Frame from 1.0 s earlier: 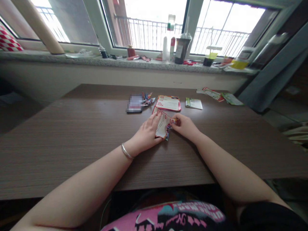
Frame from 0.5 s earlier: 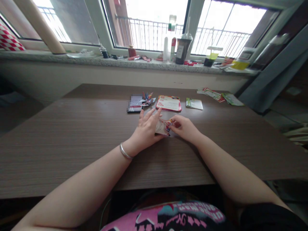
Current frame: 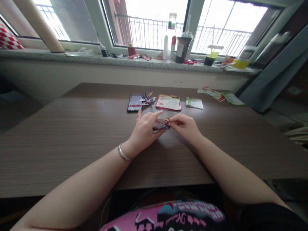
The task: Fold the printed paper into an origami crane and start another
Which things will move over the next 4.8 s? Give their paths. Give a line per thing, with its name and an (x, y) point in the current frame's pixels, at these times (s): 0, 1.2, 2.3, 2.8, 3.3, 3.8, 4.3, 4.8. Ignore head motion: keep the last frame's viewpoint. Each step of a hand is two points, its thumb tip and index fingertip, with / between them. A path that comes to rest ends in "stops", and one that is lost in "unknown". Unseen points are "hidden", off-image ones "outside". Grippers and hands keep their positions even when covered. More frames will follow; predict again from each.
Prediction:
printed square paper sheet: (162, 125) (161, 124) (163, 120) (165, 121) (165, 120) (167, 119) (166, 118) (162, 117)
left hand: (164, 130)/(162, 113) (165, 126)/(164, 125) (163, 123)/(161, 124) (163, 125)/(162, 126) (164, 126)/(163, 127) (164, 126)/(165, 127) (163, 126)/(164, 129) (162, 126)/(160, 131)

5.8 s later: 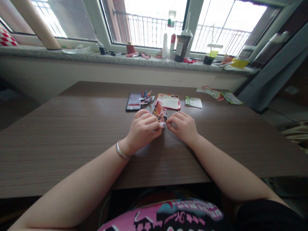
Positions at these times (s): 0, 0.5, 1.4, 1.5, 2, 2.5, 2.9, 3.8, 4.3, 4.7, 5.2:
printed square paper sheet: (160, 116) (163, 114) (163, 121) (163, 120) (161, 121) (158, 125) stops
left hand: (161, 126)/(159, 130) (161, 125)/(160, 126) (159, 130)/(162, 131) (159, 130)/(163, 127) (153, 129)/(161, 118) (157, 129)/(153, 132) (158, 137)/(160, 133) (160, 140)/(162, 132) (160, 140)/(162, 132) (163, 142)/(165, 132) (162, 142)/(165, 132)
right hand: (168, 122)/(168, 124) (170, 119)/(170, 121) (173, 119)/(169, 115) (173, 119)/(169, 117) (171, 126)/(169, 127) (169, 132)/(167, 133) (169, 133)/(167, 134) (165, 130)/(165, 131) (168, 127)/(168, 127) (170, 123)/(170, 124) (171, 121)/(169, 122)

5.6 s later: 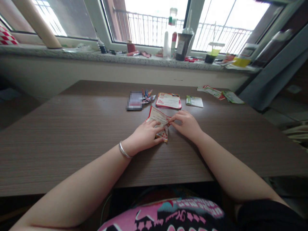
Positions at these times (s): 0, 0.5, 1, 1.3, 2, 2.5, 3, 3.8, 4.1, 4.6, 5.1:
left hand: (164, 140)/(166, 130) (164, 136)/(164, 123) (164, 138)/(160, 114) (164, 138)/(160, 108) (166, 139)/(163, 107) (164, 128)/(163, 111) (165, 124)/(161, 123) (165, 124)/(163, 122) (164, 124)/(163, 122) (162, 123)/(163, 123) (160, 121)/(161, 121)

